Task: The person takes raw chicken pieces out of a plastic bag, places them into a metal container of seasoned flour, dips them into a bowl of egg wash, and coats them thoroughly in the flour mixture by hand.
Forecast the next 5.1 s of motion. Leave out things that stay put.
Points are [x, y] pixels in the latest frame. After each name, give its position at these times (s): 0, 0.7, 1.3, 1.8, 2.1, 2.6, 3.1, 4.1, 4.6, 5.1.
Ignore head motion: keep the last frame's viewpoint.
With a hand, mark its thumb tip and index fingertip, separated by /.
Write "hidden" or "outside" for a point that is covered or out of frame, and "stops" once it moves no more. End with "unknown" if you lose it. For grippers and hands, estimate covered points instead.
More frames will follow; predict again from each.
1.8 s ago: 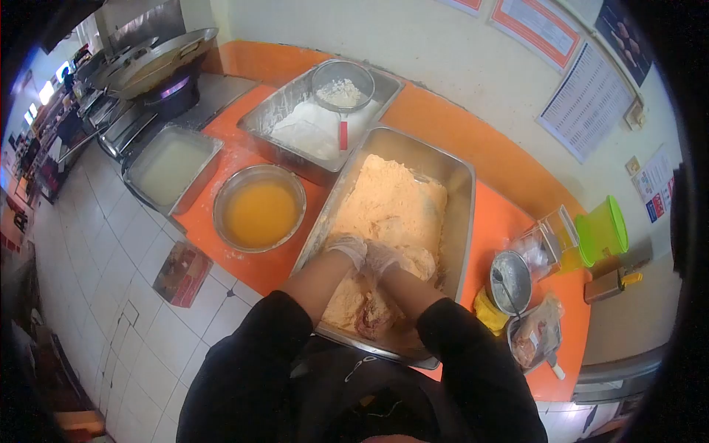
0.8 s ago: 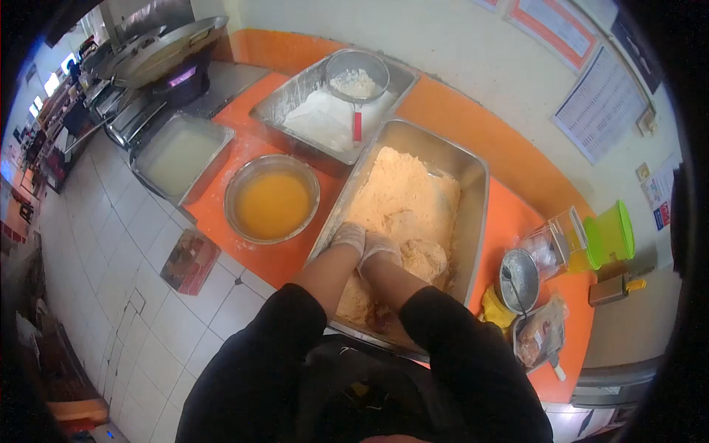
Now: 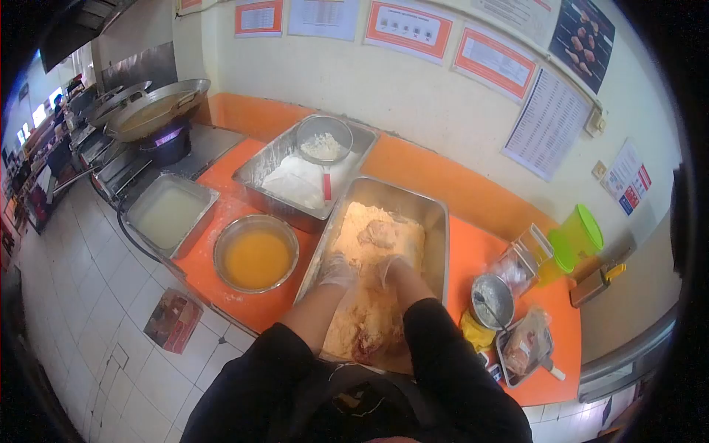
rounded floured chicken piece: [368, 275] [358, 285] [364, 280] [366, 284] [368, 286] [369, 275] [366, 265] [386, 251] [380, 255] [359, 275]
left hand: [352, 266]/[341, 259] [343, 291]/[344, 288] [348, 284]/[345, 278] [353, 284]/[350, 284] [353, 283]/[351, 282] [356, 279]/[354, 278] [365, 274]/[361, 267] [386, 278]/[381, 272] [386, 272]/[385, 274] [373, 269]/[371, 265]
right hand: [388, 284]/[386, 276] [356, 287]/[355, 282] [371, 290]/[363, 280] [378, 301]/[371, 295] [373, 297]/[366, 291] [374, 282]/[368, 279] [371, 275]/[367, 273] [383, 229]/[376, 221] [383, 228]/[369, 229] [358, 283]/[352, 278]

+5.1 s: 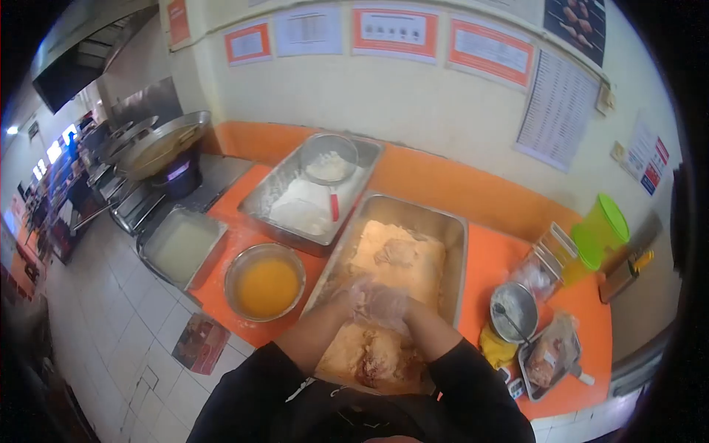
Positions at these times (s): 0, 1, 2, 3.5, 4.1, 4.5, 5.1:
rounded floured chicken piece: [366, 299] [373, 303] [369, 313] [391, 317] [408, 318] [409, 318] [405, 313]
left hand: [378, 293]/[377, 289] [359, 313]/[357, 311] [365, 318]/[360, 313] [381, 332]/[380, 329] [386, 348]/[385, 344] [394, 349]/[395, 345] [377, 315]/[387, 307]
right hand: [367, 306]/[361, 301] [391, 312]/[386, 309] [373, 315]/[370, 307] [392, 321]/[394, 313] [418, 349]/[410, 330] [405, 349]/[408, 342] [419, 324]/[413, 318]

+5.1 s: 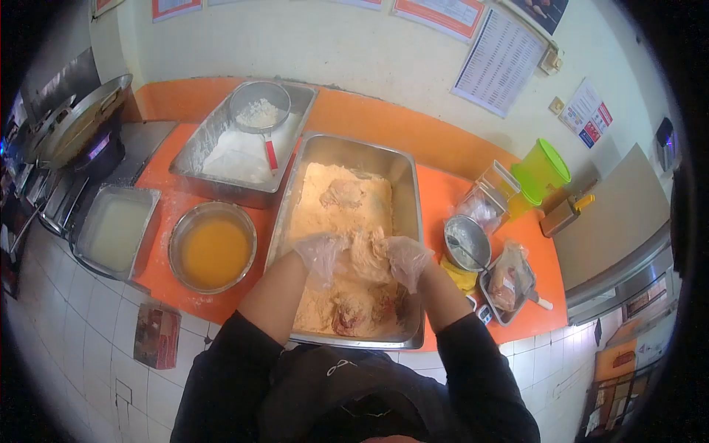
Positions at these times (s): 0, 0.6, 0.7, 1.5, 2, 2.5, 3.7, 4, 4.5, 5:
rounded floured chicken piece: [368, 253] [358, 252] [357, 261] [318, 218] [321, 207] [349, 184] stops
reddish chicken piece: [349, 315] [349, 315] [349, 315] [349, 315] [349, 315] [349, 315] [349, 315] [341, 311] [349, 299] [338, 310]
small pink chicken piece: [387, 307] [387, 307] [387, 307] [387, 307] [387, 307] [387, 307] [370, 241] [344, 222] stops
pale floured chicken piece: hidden hidden hidden hidden hidden hidden [337, 266] [314, 264] stops
left hand: [339, 259]/[346, 249] [359, 263]/[362, 249] [354, 273]/[352, 263] [328, 212]/[316, 203] [315, 208]/[305, 202] [351, 305]/[350, 293] [357, 280]/[350, 273] [324, 322]/[323, 309] [322, 304]/[324, 294] [322, 308]/[320, 303]
right hand: [387, 261]/[378, 256] [380, 264]/[378, 262] [371, 264]/[369, 259] [324, 227]/[319, 218] [334, 219]/[335, 211] [379, 250]/[380, 242] [380, 292]/[373, 272] [334, 307]/[325, 311] [367, 305]/[363, 297] [347, 315]/[347, 312]

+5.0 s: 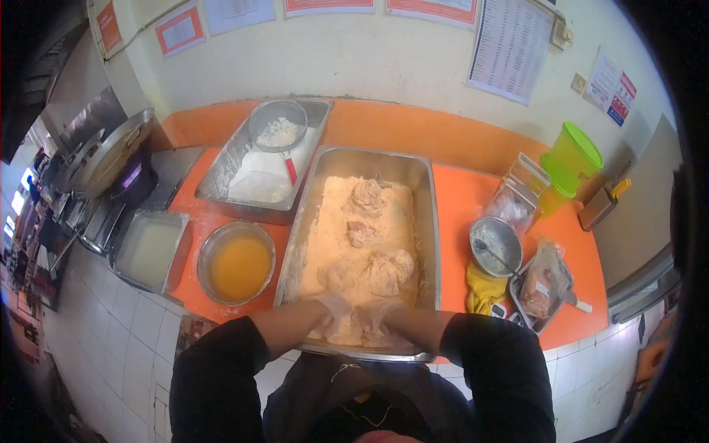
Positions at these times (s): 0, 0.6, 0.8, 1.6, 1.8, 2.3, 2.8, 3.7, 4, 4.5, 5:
reddish chicken piece: [357, 321] [355, 306] [354, 304] [358, 294] [357, 297] [360, 292] [365, 295] [358, 303] [353, 204] [333, 198] [333, 198]
left hand: [340, 319]/[339, 314] [352, 311]/[357, 302] [342, 306]/[350, 293] [340, 305]/[344, 299] [336, 314]/[343, 303] [347, 308]/[351, 297] [346, 307]/[347, 305] [348, 320]/[361, 312] [331, 257]/[352, 267] [331, 267]/[331, 261] [326, 268]/[329, 260]
right hand: [366, 326]/[367, 323] [370, 301]/[370, 288] [367, 313]/[364, 303] [388, 309]/[386, 304] [375, 312]/[371, 305] [376, 304]/[369, 300] [369, 304]/[373, 302] [353, 302]/[360, 291] [351, 215]/[358, 201] [333, 299]/[330, 293] [355, 235]/[356, 230]

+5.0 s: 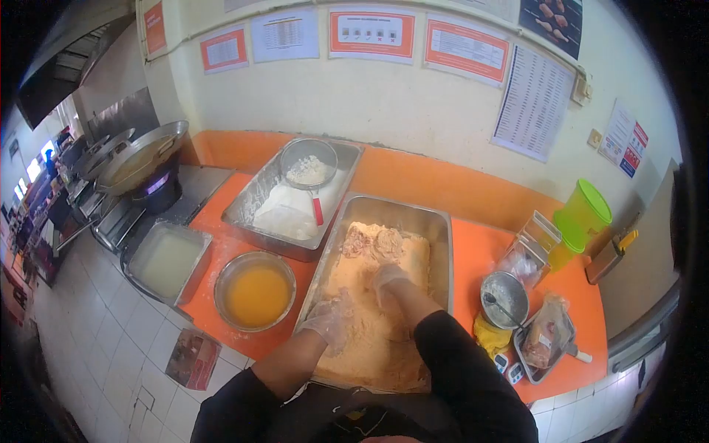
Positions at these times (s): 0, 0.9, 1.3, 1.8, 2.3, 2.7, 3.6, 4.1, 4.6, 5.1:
small pink chicken piece: [382, 277] [370, 305] [370, 323] [371, 329] [373, 331] [382, 351] [366, 372] [361, 367] stops
pale floured chicken piece: [347, 315] [347, 315] [347, 315] [347, 315] [347, 315] [347, 315] [347, 315] [363, 310] [356, 305] [351, 301]
left hand: [343, 308]/[346, 300] [371, 301]/[378, 305] [372, 328]/[370, 327] [365, 341]/[363, 338] [377, 343]/[375, 341] [378, 351]/[381, 347] [377, 359]/[374, 356] [363, 319]/[353, 318] [352, 320]/[353, 320] [355, 313]/[346, 318]
right hand: [373, 280]/[374, 276] [371, 304]/[362, 302] [369, 320]/[361, 323] [372, 332]/[371, 323] [367, 331]/[374, 323] [384, 352]/[373, 347] [368, 366]/[367, 362] [359, 367]/[364, 367] [342, 373]/[346, 373] [347, 369]/[350, 369]

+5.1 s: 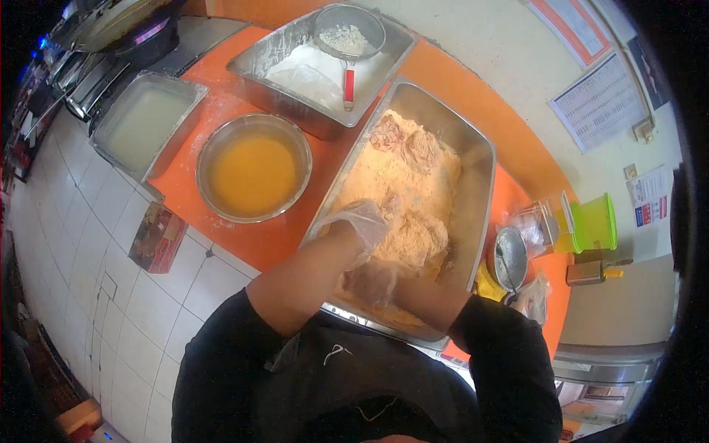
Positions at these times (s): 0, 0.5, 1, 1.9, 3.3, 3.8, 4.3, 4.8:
small pink chicken piece: [357, 282] [409, 199] [413, 175] stops
pale floured chicken piece: [385, 207] [373, 190] [393, 243] [391, 216] [370, 206] [372, 205] [368, 196] [397, 188]
left hand: [389, 224]/[370, 225] [383, 199]/[383, 175] [408, 256]/[393, 250] [372, 205]/[371, 218] [356, 215]/[348, 212] [361, 202]/[352, 200] [363, 187]/[354, 179] [394, 270]/[396, 242]
right hand: [348, 285]/[348, 285] [397, 215]/[398, 208] [374, 209]/[370, 200] [431, 201]/[413, 188] [384, 214]/[376, 204] [372, 210]/[373, 206] [374, 208]/[379, 199] [404, 256]/[404, 243]

